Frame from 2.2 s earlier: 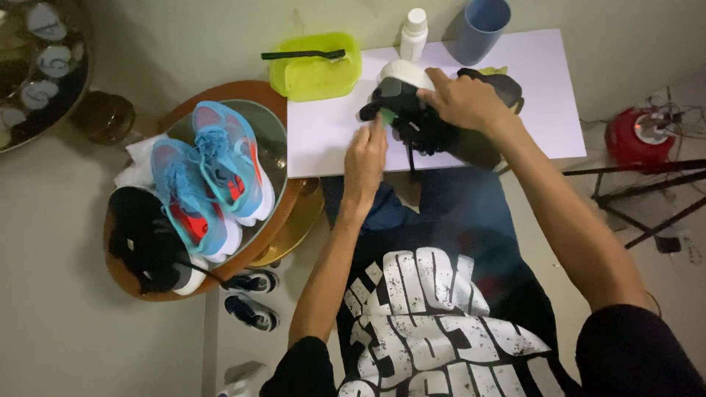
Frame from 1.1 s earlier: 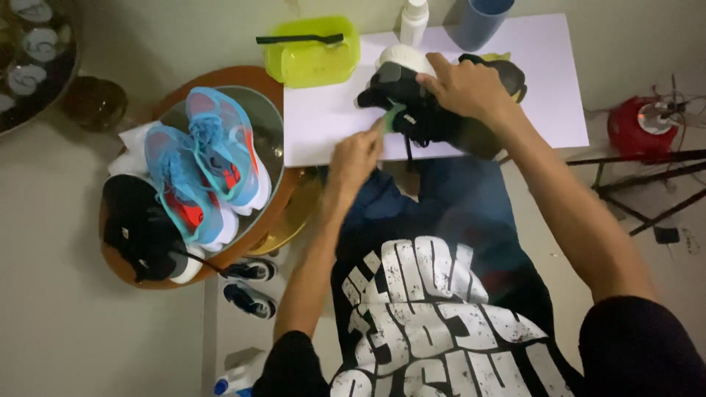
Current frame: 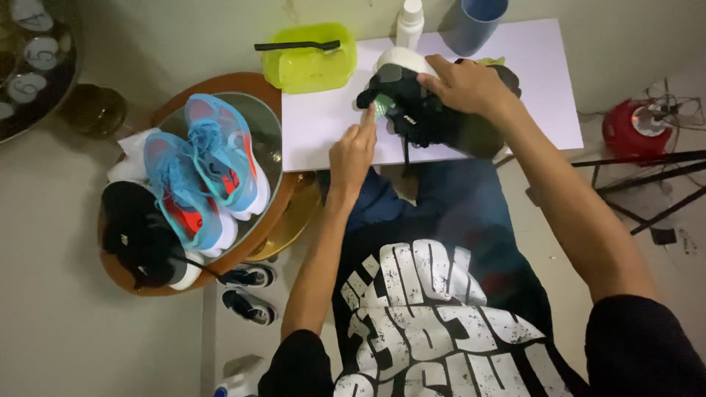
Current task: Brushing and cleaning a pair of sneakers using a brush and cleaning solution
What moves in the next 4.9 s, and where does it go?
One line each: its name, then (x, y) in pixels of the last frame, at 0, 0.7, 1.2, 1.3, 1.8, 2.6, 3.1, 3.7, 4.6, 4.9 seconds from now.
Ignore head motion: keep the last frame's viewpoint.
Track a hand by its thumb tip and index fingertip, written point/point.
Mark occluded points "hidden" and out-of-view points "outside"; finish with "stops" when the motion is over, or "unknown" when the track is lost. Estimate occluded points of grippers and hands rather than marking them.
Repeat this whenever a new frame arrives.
green scrubbing brush: (378, 109) (367, 108) (377, 114) (384, 121) (386, 123) (372, 127) (354, 124) (363, 117) (321, 61) (320, 60)
left hand: (373, 128)/(372, 106) (357, 126)/(359, 105) (374, 127)/(374, 105) (382, 135)/(381, 117) (381, 138)/(384, 116) (357, 145)/(362, 122) (334, 145)/(342, 123) (340, 127)/(358, 113) (301, 55)/(309, 59) (300, 65)/(291, 57)
right hand: (421, 77)/(432, 67) (419, 79)/(430, 71) (414, 85)/(423, 67) (408, 89)/(418, 68) (412, 86)/(421, 65) (412, 86)/(418, 65) (413, 86)/(419, 70) (412, 90)/(417, 67) (410, 90)/(417, 72) (411, 90)/(418, 73)

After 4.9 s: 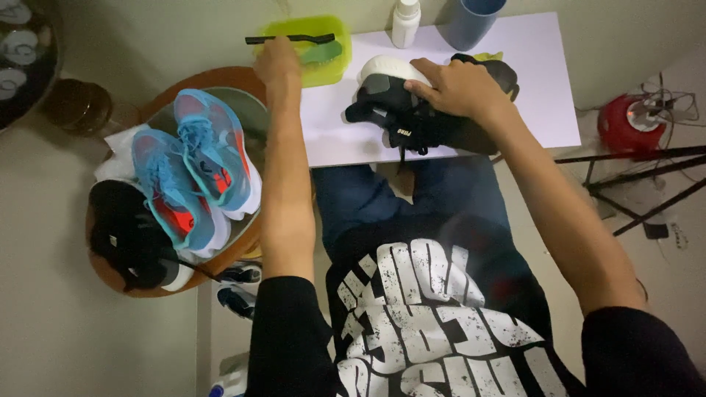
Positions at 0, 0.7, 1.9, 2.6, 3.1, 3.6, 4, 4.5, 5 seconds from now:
green scrubbing brush: (316, 53) (290, 63) (346, 123) (365, 114) (371, 115) (355, 114) (353, 110) (359, 106) (360, 118)
left hand: (295, 58)/(286, 50) (271, 81)/(275, 76) (333, 142)/(326, 145) (360, 127)/(357, 131) (365, 124)/(365, 128) (334, 116)/(337, 115) (331, 105)/(334, 105) (333, 103)/(340, 101) (339, 111)/(344, 114)

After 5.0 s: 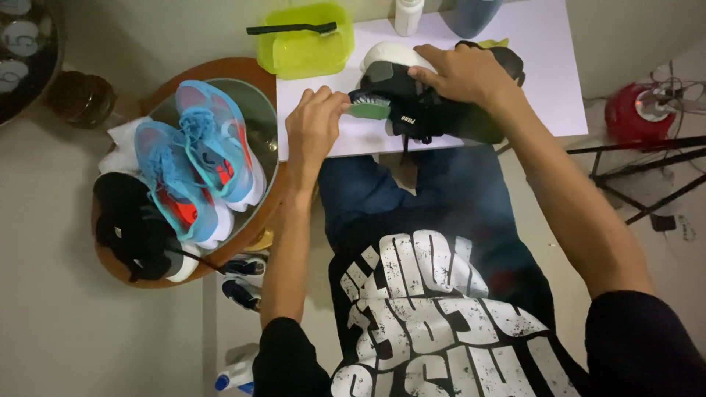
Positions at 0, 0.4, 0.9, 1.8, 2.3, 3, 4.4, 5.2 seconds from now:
green scrubbing brush: (364, 109) (360, 111) (372, 107) (377, 114) (369, 112) (381, 116) (366, 114) (365, 115)
left hand: (342, 102)/(347, 105) (339, 103)/(344, 104) (350, 102)/(354, 107) (364, 130)/(359, 125) (350, 122)/(347, 121) (371, 132)/(370, 130) (354, 126)/(347, 130) (350, 125)/(348, 128)

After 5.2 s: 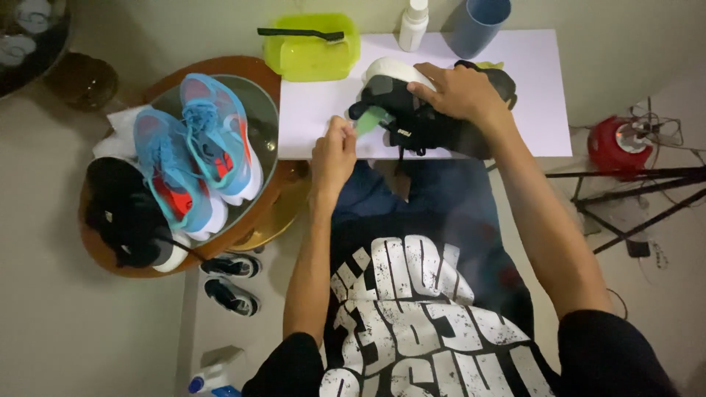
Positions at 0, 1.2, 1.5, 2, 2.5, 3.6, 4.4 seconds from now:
green scrubbing brush: (366, 122) (377, 115) (374, 115) (369, 110) (364, 122) (361, 116) (324, 51)
left hand: (351, 131)/(349, 134) (375, 115)/(372, 114) (373, 132)/(364, 115) (368, 119)/(368, 120) (358, 135)/(355, 132) (346, 124)/(339, 121) (310, 43)/(295, 44)

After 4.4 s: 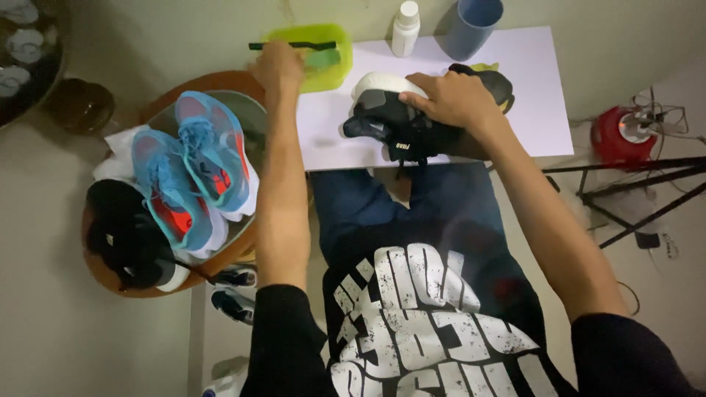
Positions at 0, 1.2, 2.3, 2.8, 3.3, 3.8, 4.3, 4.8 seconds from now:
green scrubbing brush: (317, 60) (315, 70) (357, 124) (352, 133) (324, 129) (338, 121) (361, 127) (358, 131)
left hand: (301, 52)/(287, 55) (296, 91)/(301, 84) (343, 131)/(343, 128) (337, 136)/(334, 132) (306, 132)/(310, 134) (322, 126)/(324, 123) (347, 148)/(345, 134) (354, 148)/(354, 143)
right hand: (403, 95)/(412, 82) (404, 92)/(414, 82) (406, 90)/(412, 78) (405, 88)/(412, 76) (406, 87)/(413, 77) (406, 89)/(412, 78) (399, 94)/(406, 70) (387, 139)/(386, 72)

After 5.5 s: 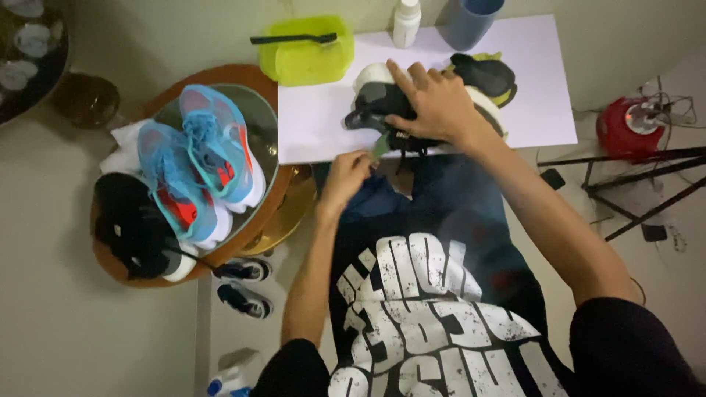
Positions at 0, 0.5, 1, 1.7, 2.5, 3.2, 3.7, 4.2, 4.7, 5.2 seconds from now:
black sneaker with white sole: (425, 110) (427, 111) (426, 111) (428, 105) (428, 97) (414, 101) stops
green scrubbing brush: (378, 148) (378, 158) (383, 153) (398, 146) (407, 105) (415, 107) (422, 108) (413, 116) (320, 43) (328, 51)
left hand: (370, 156)/(379, 163) (367, 159)/(380, 162) (378, 150)/(380, 176) (396, 147)/(394, 169) (393, 120)/(397, 143) (415, 124)/(423, 145) (424, 129)/(425, 146) (408, 139)/(408, 169) (321, 51)/(308, 65) (313, 52)/(306, 48)
right hand: (386, 119)/(390, 60) (388, 109)/(394, 52) (385, 111)/(393, 53) (412, 144)/(403, 121) (437, 98)/(440, 105) (424, 93)/(423, 83) (430, 92)/(425, 84) (439, 105)/(432, 84) (413, 110)/(414, 84) (415, 113)/(420, 72)

